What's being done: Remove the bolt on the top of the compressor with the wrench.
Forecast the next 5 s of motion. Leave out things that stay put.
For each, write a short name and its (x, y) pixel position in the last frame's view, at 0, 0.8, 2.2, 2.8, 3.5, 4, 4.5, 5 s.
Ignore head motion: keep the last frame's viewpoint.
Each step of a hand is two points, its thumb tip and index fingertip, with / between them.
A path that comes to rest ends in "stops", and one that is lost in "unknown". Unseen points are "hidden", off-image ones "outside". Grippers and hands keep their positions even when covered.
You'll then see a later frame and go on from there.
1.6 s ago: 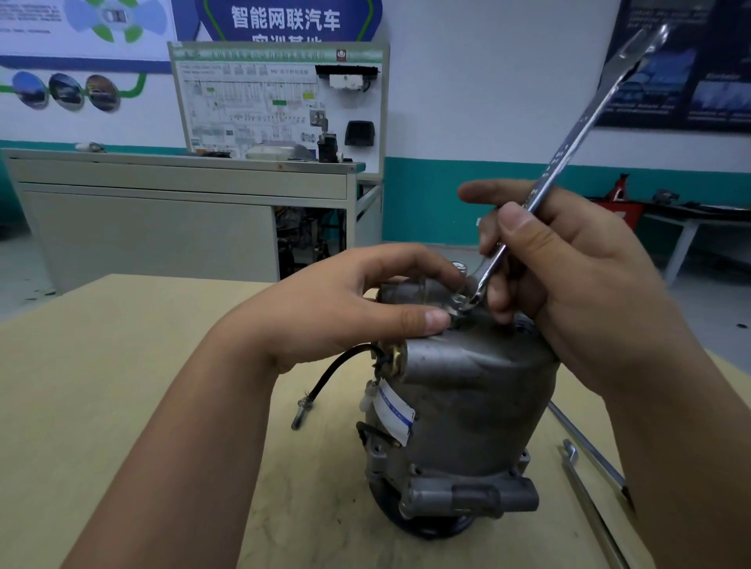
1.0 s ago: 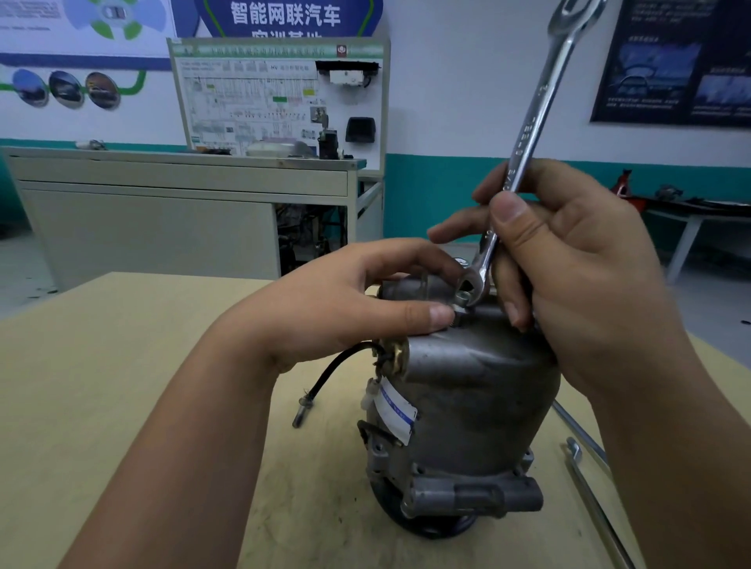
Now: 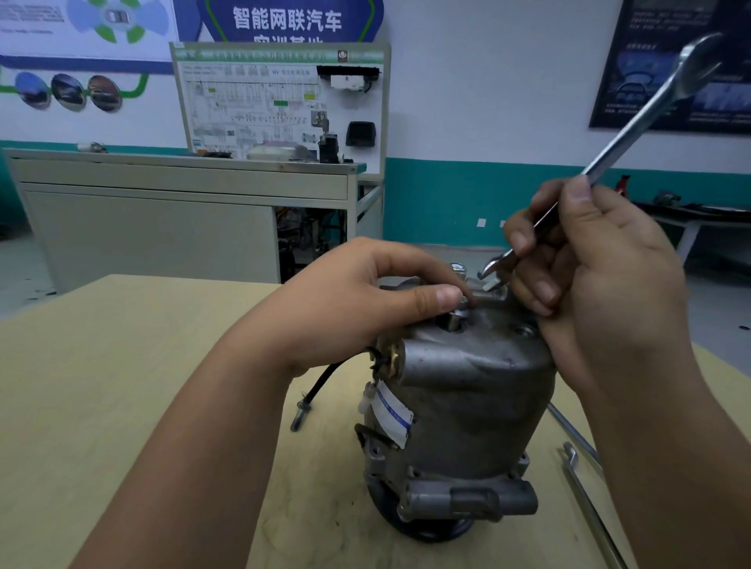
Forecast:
silver open-end wrench: (601, 164) (596, 169) (616, 196) (627, 209) (731, 171) (687, 161) (647, 177) (608, 181)
gray metal compressor: (458, 408) (458, 408) (494, 401) (484, 411) (464, 401) (468, 407) (448, 405) (440, 413)
silver flange bolt: (456, 314) (345, 255) hidden (305, 410) hidden hidden hidden hidden
left hand: (476, 294)/(484, 296) (348, 221)/(351, 229) (582, 325)/(485, 233) (600, 340)/(528, 272) (502, 281)/(501, 239) (500, 271)/(509, 271) (454, 247)/(485, 264) (490, 256)/(508, 278)
right hand: (566, 179)/(536, 206) (567, 179)/(531, 210) (589, 190)/(536, 226) (656, 159)/(584, 212) (750, 124)/(668, 160) (694, 117)/(627, 160) (658, 119)/(598, 180) (565, 171)/(542, 180)

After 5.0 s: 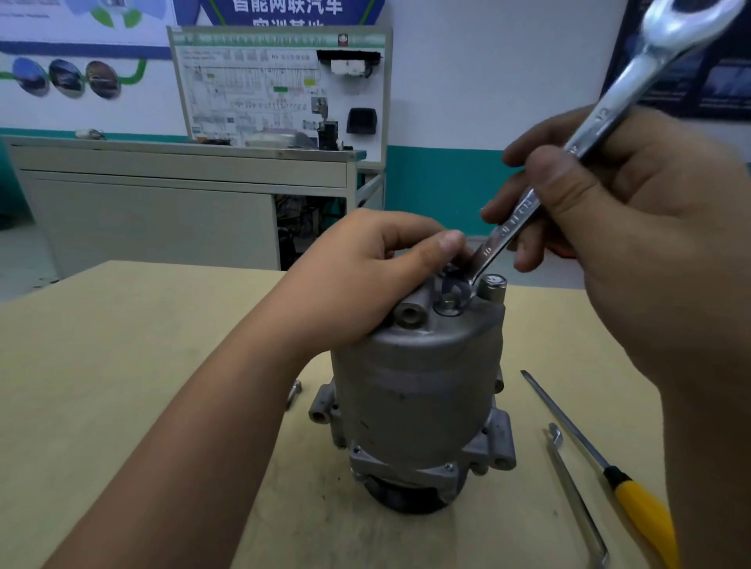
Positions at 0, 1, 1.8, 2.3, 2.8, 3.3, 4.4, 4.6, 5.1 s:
silver open-end wrench: (575, 152) (524, 151) (520, 150) (519, 143) (459, 146) (427, 149) (415, 150) (418, 151) (421, 152)
left hand: (467, 234)/(486, 256) (470, 258)/(481, 269) (461, 262)/(465, 275) (472, 236)/(504, 230) (464, 239)/(475, 250) (468, 253)/(465, 248) (465, 198)/(458, 266) (467, 203)/(459, 275) (469, 205)/(465, 275)
right hand: (535, 144)/(512, 153) (489, 195)/(472, 181) (484, 187)/(468, 188) (494, 183)/(469, 188) (528, 189)/(439, 215) (536, 205)/(446, 227) (520, 207)/(449, 229) (520, 208)/(449, 227) (475, 269)/(460, 270)

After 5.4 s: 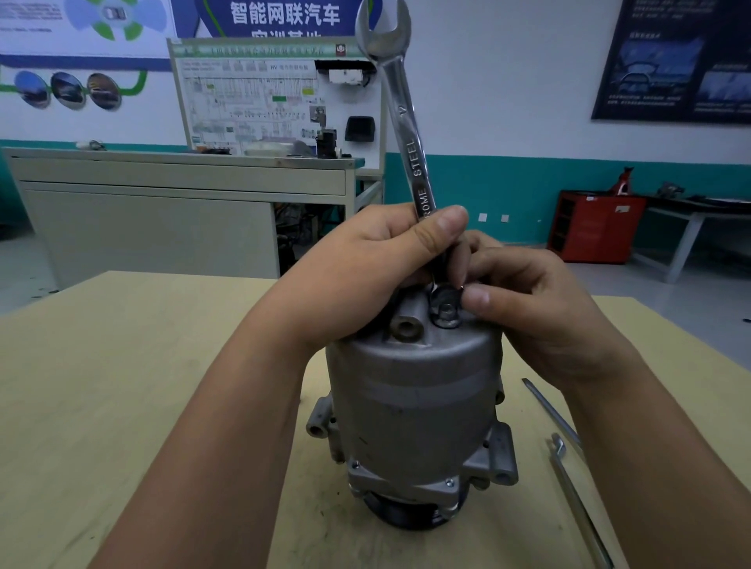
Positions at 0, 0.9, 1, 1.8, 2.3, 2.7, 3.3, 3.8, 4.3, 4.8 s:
silver open-end wrench: (414, 164) (410, 159) (410, 159) (462, 153) (484, 168) (452, 167) (427, 163) (432, 149) (484, 150) (495, 148)
left hand: (465, 216)/(459, 286) (426, 200)/(455, 216) (427, 203)/(456, 219) (481, 236)/(462, 237) (488, 220)/(480, 217) (470, 217)/(479, 220) (461, 229)/(436, 222) (456, 208)/(497, 192) (518, 261)/(467, 237) (501, 223)/(478, 231)
right hand: (455, 300)/(445, 294) (447, 295)/(439, 305) (446, 295)/(438, 306) (462, 315)/(432, 281) (449, 304)/(458, 300) (456, 285)/(445, 293) (467, 277)/(450, 285) (468, 277)/(447, 289) (466, 305)/(426, 287) (471, 294)/(427, 271)

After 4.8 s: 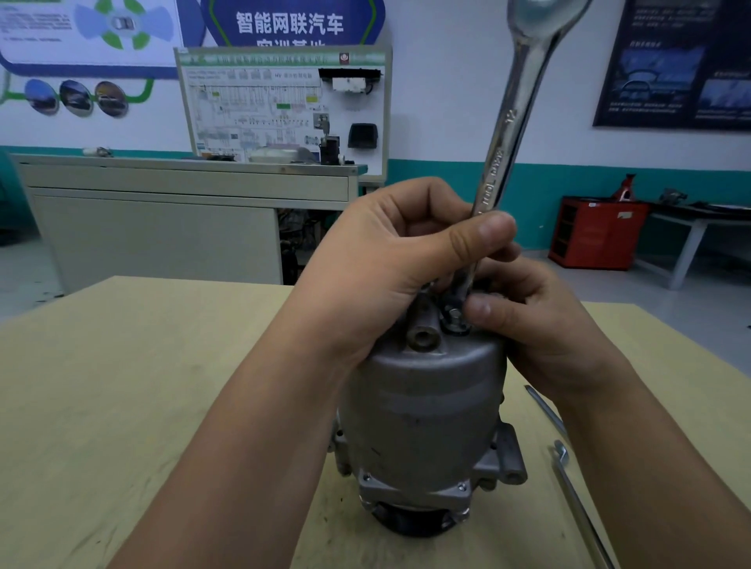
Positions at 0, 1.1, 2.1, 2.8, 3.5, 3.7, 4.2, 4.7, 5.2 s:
silver open-end wrench: (499, 164) (438, 169) (443, 163) (504, 158) (488, 168) (454, 169) (434, 171) (446, 159) (492, 153)
left hand: (505, 236)/(482, 244) (459, 244)/(448, 240) (467, 232)/(519, 212) (522, 257)/(482, 259) (474, 247)/(509, 234) (466, 250)/(476, 247) (473, 253)/(459, 250) (464, 226)/(489, 242) (502, 238)/(466, 255)
right hand: (475, 304)/(432, 281) (472, 275)/(432, 283) (472, 282)/(434, 280) (478, 281)/(430, 256) (472, 289)/(431, 276) (468, 284)/(425, 265) (470, 282)/(421, 278) (470, 278)/(430, 287) (481, 305)/(423, 276)

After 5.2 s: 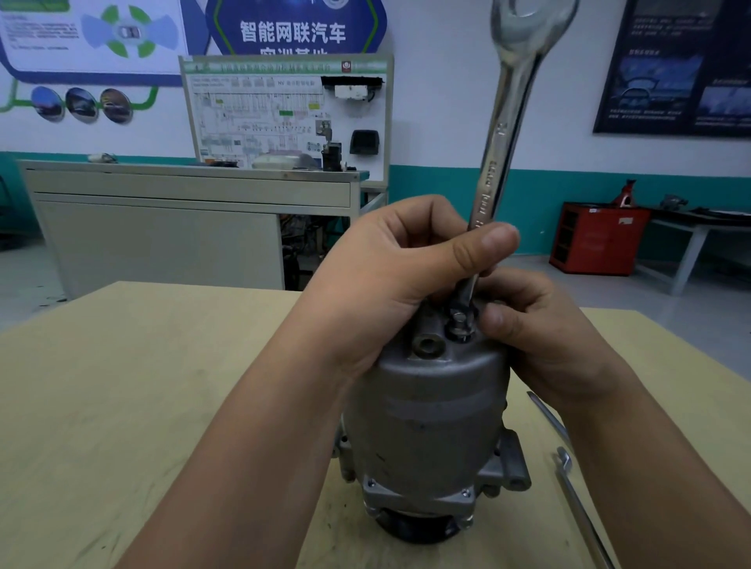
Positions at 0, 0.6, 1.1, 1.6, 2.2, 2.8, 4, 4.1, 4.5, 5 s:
silver open-end wrench: (494, 167) (527, 178) (527, 172) (451, 182) (422, 185) (469, 175) (529, 174) (516, 177) (513, 178) (507, 168)
left hand: (504, 248)/(469, 265) (489, 257)/(516, 234) (484, 262)/(528, 244) (474, 265)/(466, 254) (469, 242)/(506, 238) (492, 247)/(506, 264) (493, 244)/(518, 216) (490, 243)/(515, 214) (489, 235)/(508, 217) (488, 229)/(511, 211)
right hand: (485, 313)/(427, 284) (472, 288)/(432, 283) (478, 296)/(439, 274) (478, 292)/(422, 289) (471, 286)/(422, 283) (482, 276)/(438, 268) (476, 277)/(433, 261) (476, 275)/(433, 260) (470, 282)/(431, 264) (457, 336)/(433, 290)

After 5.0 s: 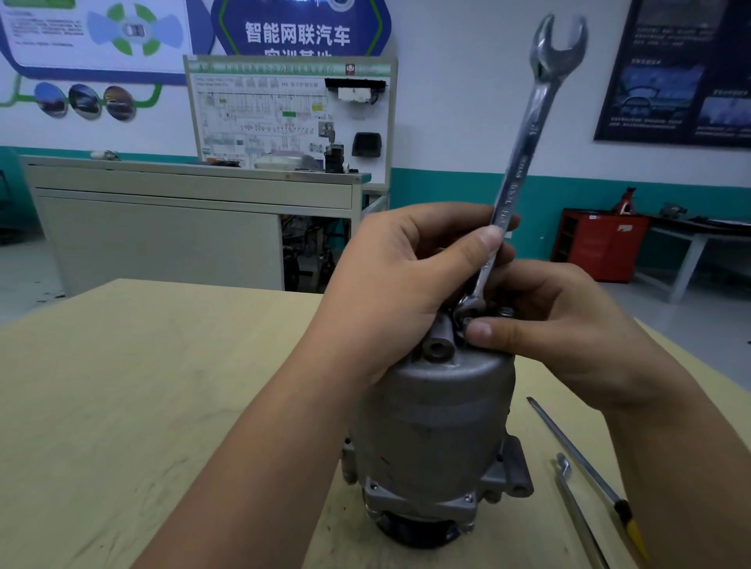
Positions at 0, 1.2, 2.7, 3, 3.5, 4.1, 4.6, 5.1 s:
silver open-end wrench: (515, 176) (522, 168) (537, 177) (522, 178) (517, 180) (480, 186) (451, 173) (448, 175)
left hand: (495, 236)/(518, 219) (497, 232)/(521, 220) (501, 253)/(519, 229) (493, 246)/(514, 223) (494, 250)/(507, 226) (478, 242)/(519, 239) (477, 245)/(497, 243) (468, 225)/(521, 210)
right hand: (462, 342)/(439, 296) (478, 300)/(444, 306) (479, 299)/(449, 301) (470, 295)/(446, 302) (471, 295)/(440, 299) (464, 292)/(441, 303) (461, 292)/(445, 296) (464, 284)/(431, 297)

